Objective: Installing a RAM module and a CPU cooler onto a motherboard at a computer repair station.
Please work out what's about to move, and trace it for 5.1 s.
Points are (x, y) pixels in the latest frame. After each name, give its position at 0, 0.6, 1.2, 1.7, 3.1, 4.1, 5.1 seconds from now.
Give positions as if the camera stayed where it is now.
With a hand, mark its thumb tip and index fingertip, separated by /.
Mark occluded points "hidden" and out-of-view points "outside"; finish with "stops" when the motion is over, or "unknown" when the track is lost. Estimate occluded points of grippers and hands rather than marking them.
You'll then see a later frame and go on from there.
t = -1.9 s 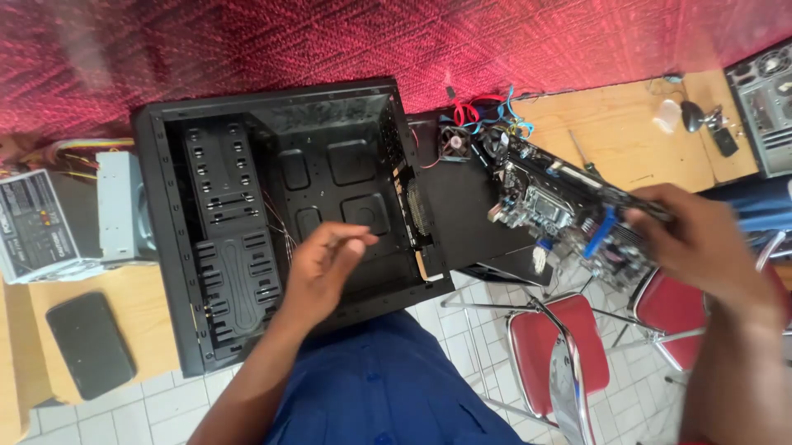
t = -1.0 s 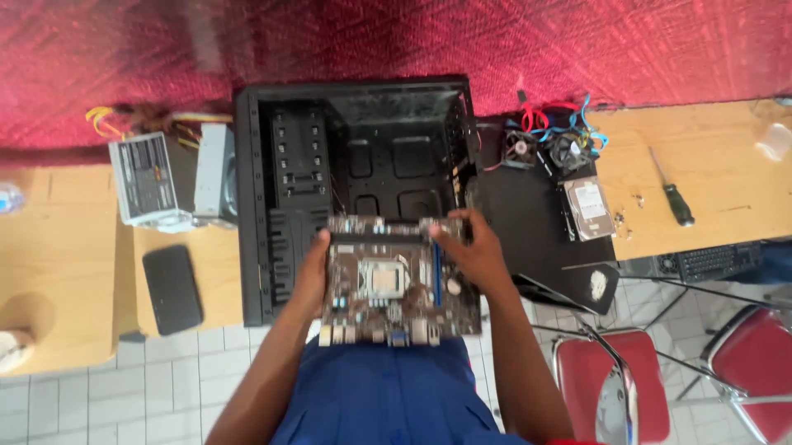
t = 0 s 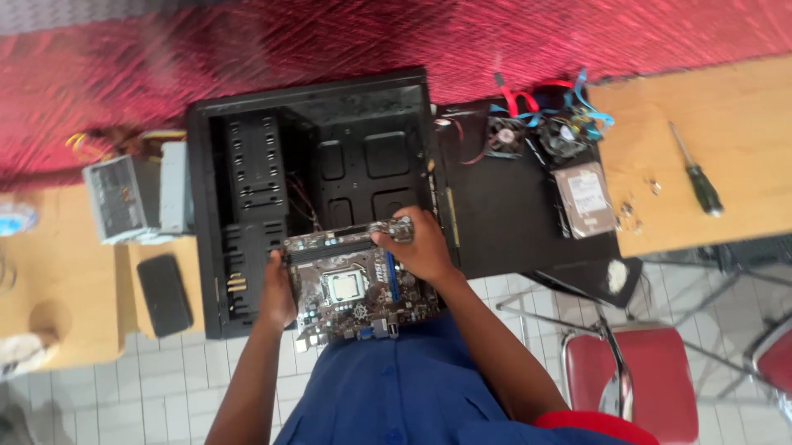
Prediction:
brown MSI motherboard: (361, 282) (355, 282) (354, 283) (359, 279) (360, 282) (347, 287) (331, 291)
green RAM stick: hidden hidden hidden hidden (422, 217) (397, 226) (318, 250)
left hand: (277, 250)/(296, 241) (274, 253)/(300, 241) (272, 256)/(289, 250) (277, 250)/(292, 245) (280, 246)/(296, 237) (265, 241)/(288, 239) (252, 241)/(283, 238)
right hand: (373, 237)/(396, 215) (382, 229)/(397, 211) (473, 225)/(480, 203) (484, 217)/(484, 209) (432, 227)/(422, 206) (396, 218)/(386, 218) (333, 247)/(324, 244)

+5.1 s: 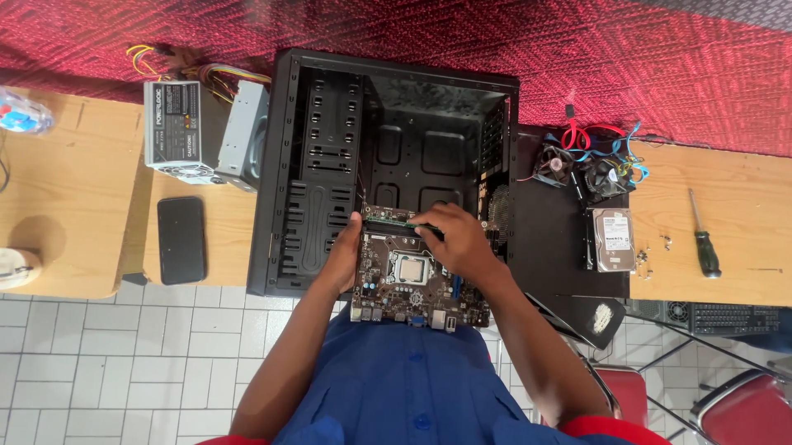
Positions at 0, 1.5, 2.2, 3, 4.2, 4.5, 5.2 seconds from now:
left hand: (370, 198)/(367, 206) (368, 200)/(365, 208) (372, 200)/(369, 206) (382, 206)/(380, 202) (380, 214)/(367, 214) (379, 209)/(366, 214) (377, 221)/(373, 216)
right hand: (419, 227)/(410, 221) (421, 228)/(412, 223) (420, 230)/(410, 228) (419, 228)/(410, 222) (450, 213)/(469, 199) (439, 220)/(474, 205) (442, 218)/(465, 218)

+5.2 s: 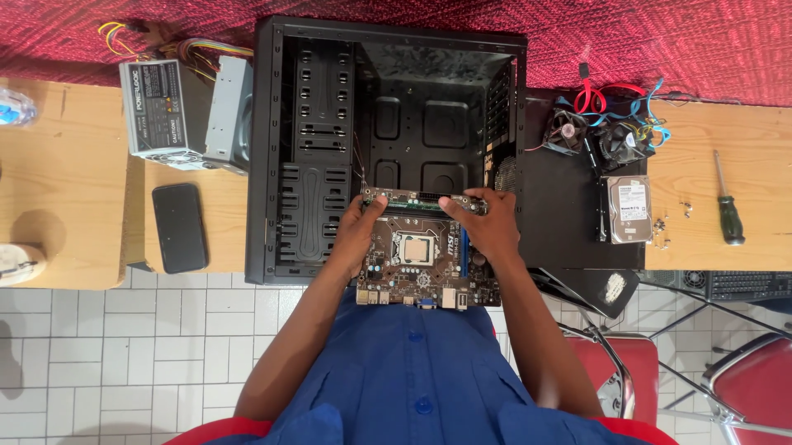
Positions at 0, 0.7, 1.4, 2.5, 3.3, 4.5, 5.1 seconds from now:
left hand: (375, 202)/(372, 196) (370, 203)/(372, 200) (376, 205)/(377, 199) (376, 209)/(377, 197) (362, 204)/(359, 195) (353, 203)/(362, 194) (358, 197)/(367, 186)
right hand: (443, 198)/(469, 195) (446, 200)/(471, 195) (445, 203)/(470, 197) (457, 210)/(489, 192) (465, 210)/(494, 188) (526, 194)/(542, 189) (472, 213)/(506, 188)

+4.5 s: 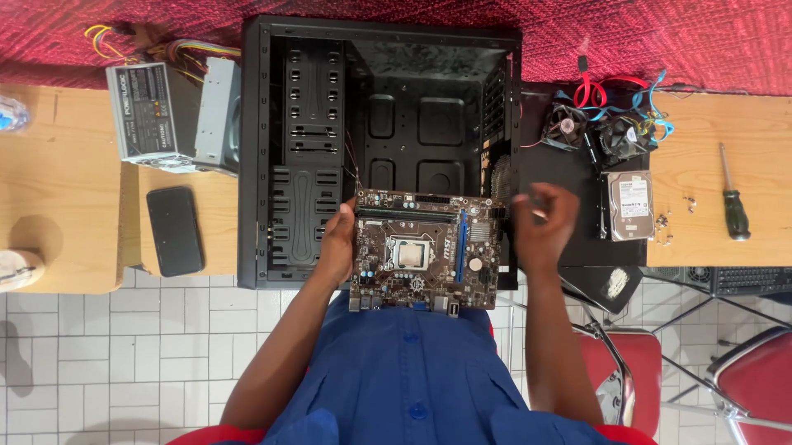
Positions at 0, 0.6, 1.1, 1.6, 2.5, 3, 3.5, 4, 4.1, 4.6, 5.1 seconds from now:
green RAM stick: hidden hidden hidden hidden hidden hidden (584, 166) (560, 192) (561, 191) (556, 177) (398, 211)
right hand: (521, 194)/(537, 188) (464, 215)/(500, 189) (520, 223)/(527, 206) (526, 214)/(523, 199) (515, 210)/(514, 198) (515, 201)/(515, 198) (565, 180)/(583, 173) (559, 192)/(579, 188) (562, 188)/(593, 186) (540, 195)/(556, 181) (421, 208)/(411, 206)

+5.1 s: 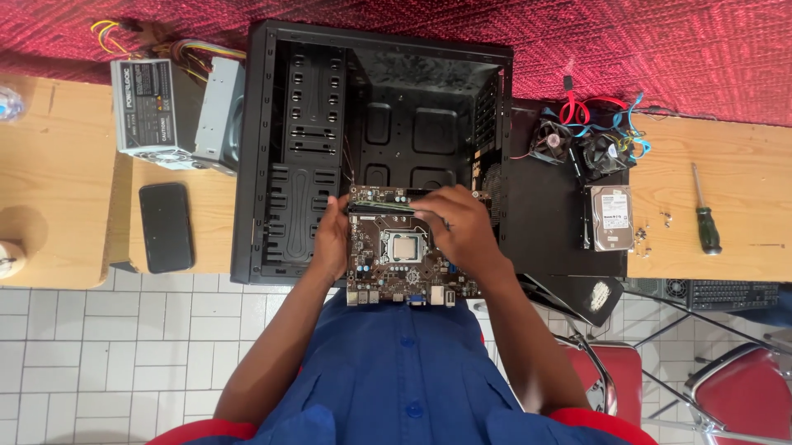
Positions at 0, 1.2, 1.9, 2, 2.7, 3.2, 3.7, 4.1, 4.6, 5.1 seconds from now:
left hand: (328, 198)/(348, 189) (342, 199)/(355, 188) (367, 206)/(368, 193) (366, 206)/(366, 192) (363, 215)/(359, 198) (365, 223)/(360, 208) (365, 221)/(361, 206) (370, 215)/(364, 198) (350, 201)/(357, 190) (349, 204)/(359, 191)
right hand: (418, 208)/(409, 205) (408, 208)/(404, 210) (473, 195)/(477, 183) (467, 197)/(479, 182) (435, 214)/(473, 191) (439, 212)/(462, 196) (441, 213)/(459, 209) (440, 214)/(458, 209) (452, 219)/(466, 207) (449, 216)/(467, 207)

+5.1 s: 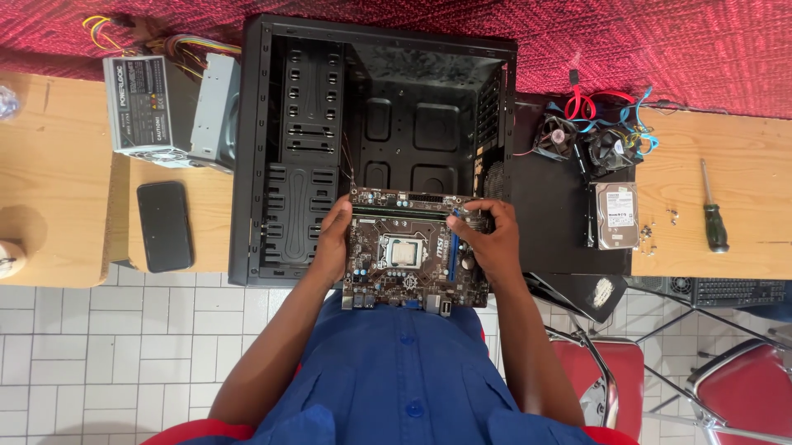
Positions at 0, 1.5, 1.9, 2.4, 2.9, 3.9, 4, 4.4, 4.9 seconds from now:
brown MSI motherboard: (417, 250) (415, 250) (415, 249) (416, 250) (415, 250) (414, 233) (414, 230) (421, 225) (412, 230)
green RAM stick: (401, 208) (401, 210) (400, 208) (402, 210) (400, 209) (383, 190) (382, 187) (392, 182) (390, 186)
green RAM stick: (401, 214) (401, 216) (400, 215) (402, 216) (400, 215) (385, 198) (384, 195) (393, 189) (390, 192)
left hand: (346, 203)/(357, 189) (360, 213)/(357, 195) (359, 207)/(363, 196) (358, 207)/(363, 199) (366, 208)/(365, 193) (350, 198)/(351, 191) (357, 194)/(352, 191) (364, 229)/(354, 194) (349, 233)/(345, 206)
right hand: (448, 217)/(467, 207) (439, 216)/(469, 210) (441, 211)/(469, 208) (441, 212)/(481, 205) (431, 218)/(479, 203) (488, 219)/(492, 189) (485, 226)/(491, 193) (491, 229)/(502, 198) (477, 241)/(489, 216)

